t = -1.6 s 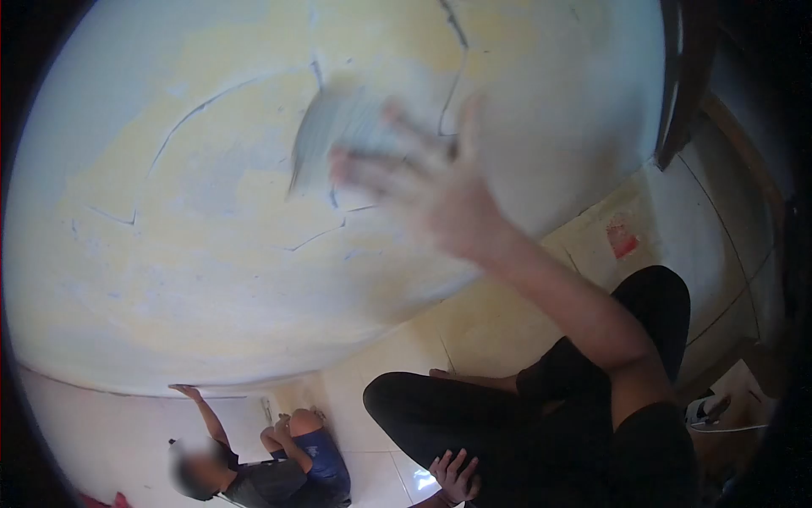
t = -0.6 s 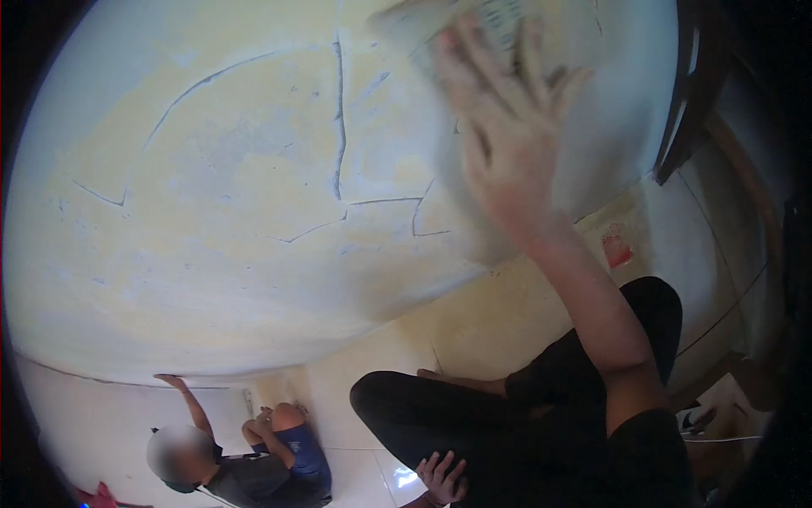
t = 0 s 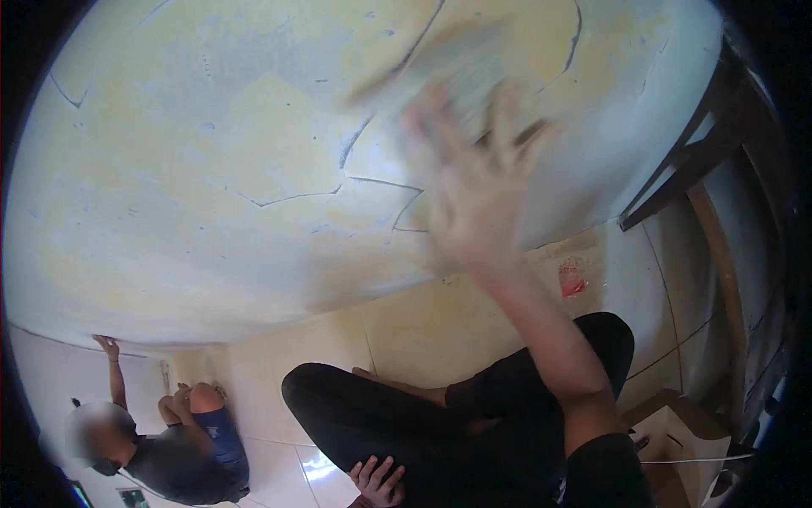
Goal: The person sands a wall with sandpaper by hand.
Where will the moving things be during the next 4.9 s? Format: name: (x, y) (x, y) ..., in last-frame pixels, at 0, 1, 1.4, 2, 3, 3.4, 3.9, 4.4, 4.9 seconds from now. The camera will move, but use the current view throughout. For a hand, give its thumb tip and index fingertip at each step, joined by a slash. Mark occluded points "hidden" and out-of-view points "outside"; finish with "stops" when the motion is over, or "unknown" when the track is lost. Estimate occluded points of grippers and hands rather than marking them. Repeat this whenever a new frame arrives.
sheet of sandpaper: (444, 89) (589, 47) (569, 60) (482, 50) (465, 112) (510, 75) (576, 67) (417, 171) (459, 109)
right hand: (430, 170)/(394, 128) (508, 109)/(505, 49) (494, 128)/(482, 69) (472, 141)/(446, 83) (481, 176)/(446, 138) (506, 151)/(475, 102) (532, 131)/(509, 80) (453, 208)/(413, 173) (490, 173)/(454, 131)

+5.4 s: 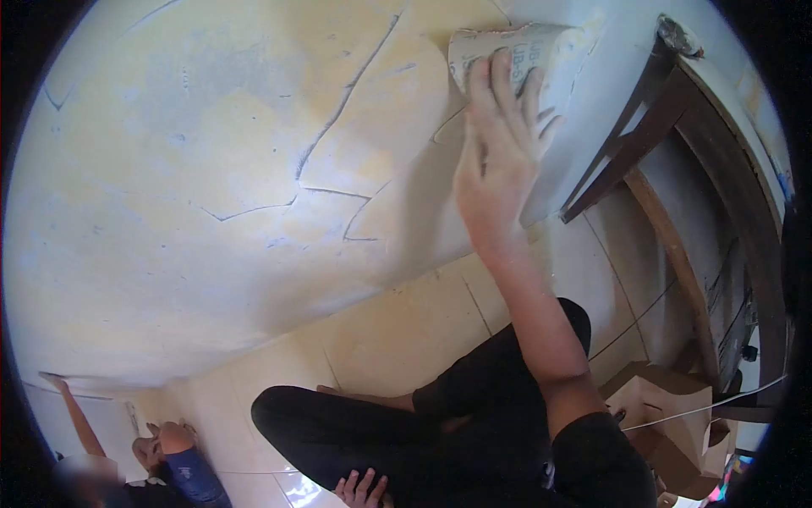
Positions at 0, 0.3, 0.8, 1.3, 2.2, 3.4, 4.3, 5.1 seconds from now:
sheet of sandpaper: (507, 66) (402, 108) (521, 54) (378, 152) (367, 141) (439, 85) (500, 64) (512, 54)
right hand: (459, 131)/(439, 85) (423, 165)/(397, 129) (484, 110)/(480, 58) (408, 188)/(381, 147) (403, 193)/(370, 161) (431, 153)/(413, 109) (449, 128)/(438, 86) (461, 124)/(445, 81)

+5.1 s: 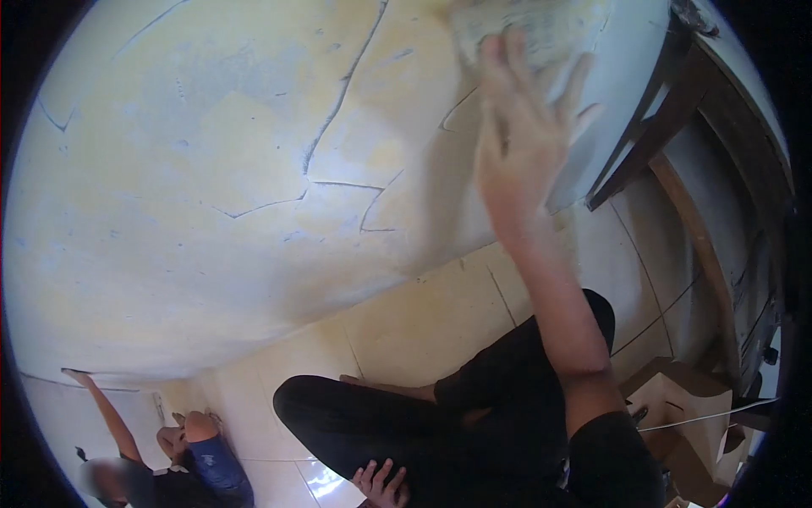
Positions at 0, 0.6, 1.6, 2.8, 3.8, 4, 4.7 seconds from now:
sheet of sandpaper: (518, 32) (354, 170) (481, 64) (332, 210) (401, 136) (356, 164) (412, 115)
right hand: (470, 110)/(448, 65) (387, 220)/(350, 193) (468, 130)/(453, 82) (360, 272)/(327, 258) (359, 215)/(369, 140) (350, 235)/(341, 165) (363, 200)/(374, 128)

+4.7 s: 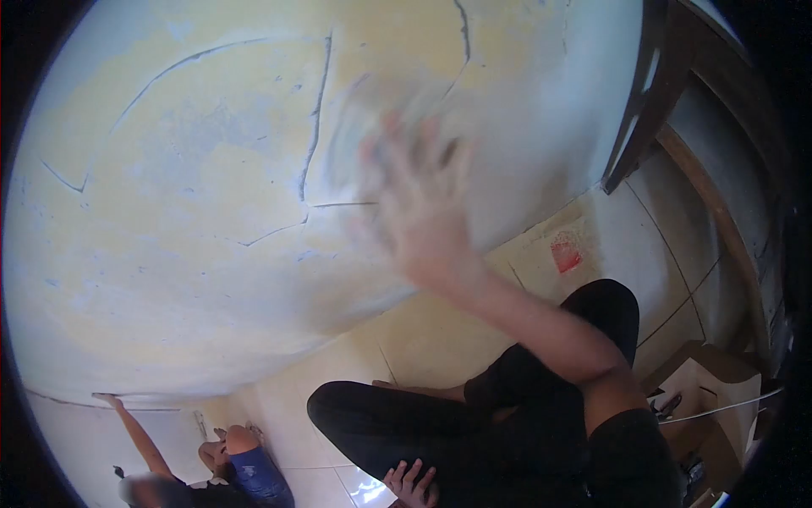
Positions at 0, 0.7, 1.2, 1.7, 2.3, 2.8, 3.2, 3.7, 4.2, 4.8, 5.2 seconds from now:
sheet of sandpaper: (387, 133) (395, 114) (434, 77) (491, 54) (431, 86) (385, 84) (458, 71) (448, 76) (371, 148) (403, 89) (381, 105)
right hand: (356, 218)/(353, 152) (387, 177)/(387, 113) (410, 137)/(417, 70) (455, 93)/(470, 44) (427, 116)/(443, 48) (400, 136)/(401, 70) (448, 99)/(458, 32) (443, 128)/(445, 70) (409, 185)/(402, 129) (438, 138)/(440, 77) (423, 154)/(416, 99)

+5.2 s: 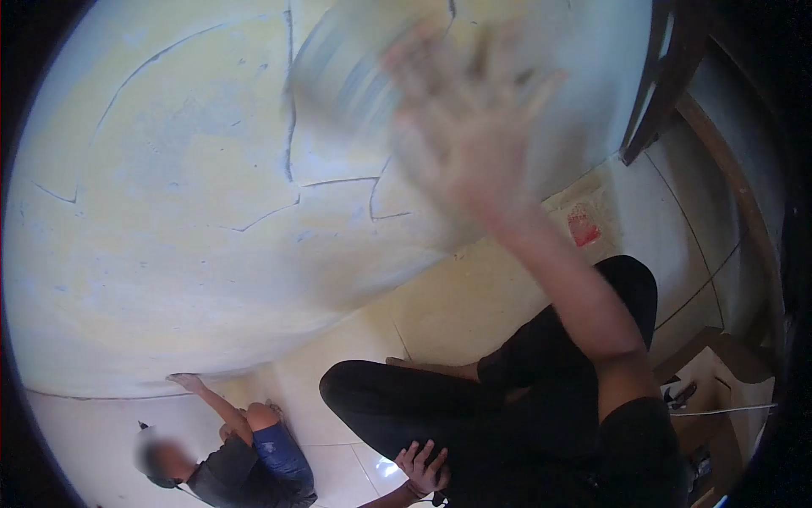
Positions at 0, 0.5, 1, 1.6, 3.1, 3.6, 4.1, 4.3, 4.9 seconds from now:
sheet of sandpaper: (362, 70) (416, 39) (452, 23) (329, 152) (373, 55) (401, 42) (348, 140) (350, 106) (587, 96)
left hand: (445, 466)/(445, 451) (443, 466)/(444, 453) (445, 466)/(444, 452) (446, 467)/(444, 452) (445, 469)/(442, 453) (446, 467)/(442, 450) (443, 469)/(442, 455) (440, 472)/(439, 459) outside
right hand: (414, 120)/(400, 60) (425, 86)/(422, 20) (433, 61)/(429, 3) (381, 173)/(361, 127) (401, 115)/(381, 56) (396, 110)/(404, 33) (379, 188)/(356, 139) (388, 178)/(358, 135) (652, 106)/(609, 66)

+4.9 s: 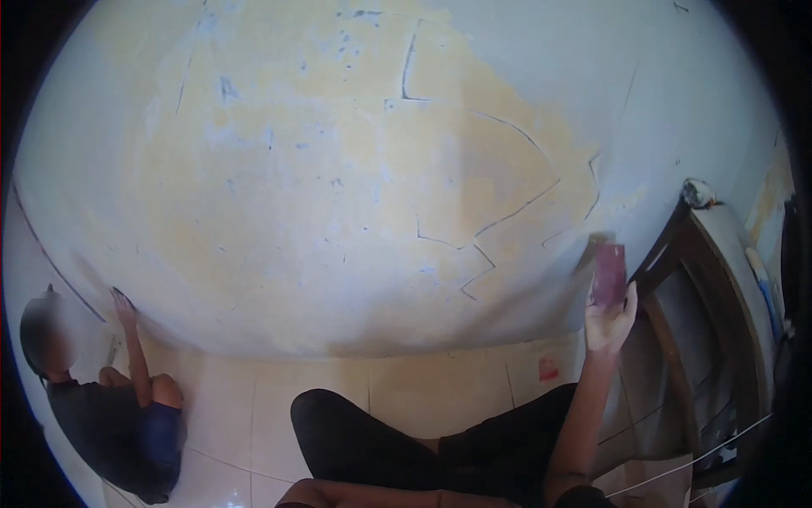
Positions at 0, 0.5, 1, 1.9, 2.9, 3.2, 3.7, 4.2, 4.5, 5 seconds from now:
sheet of sandpaper: (609, 276) (576, 288) (598, 277) (377, 17) (329, 152) (329, 50) (351, 9) outside (361, 145) (363, 200)
right hand: (633, 285)/(623, 266) (590, 288)/(584, 265) (599, 273)/(602, 250) (359, 48)/outside (340, 191)/(302, 146) (321, 94)/(297, 35) (338, 49)/outside outside (375, 179)/(337, 147) (380, 222)/(346, 202)

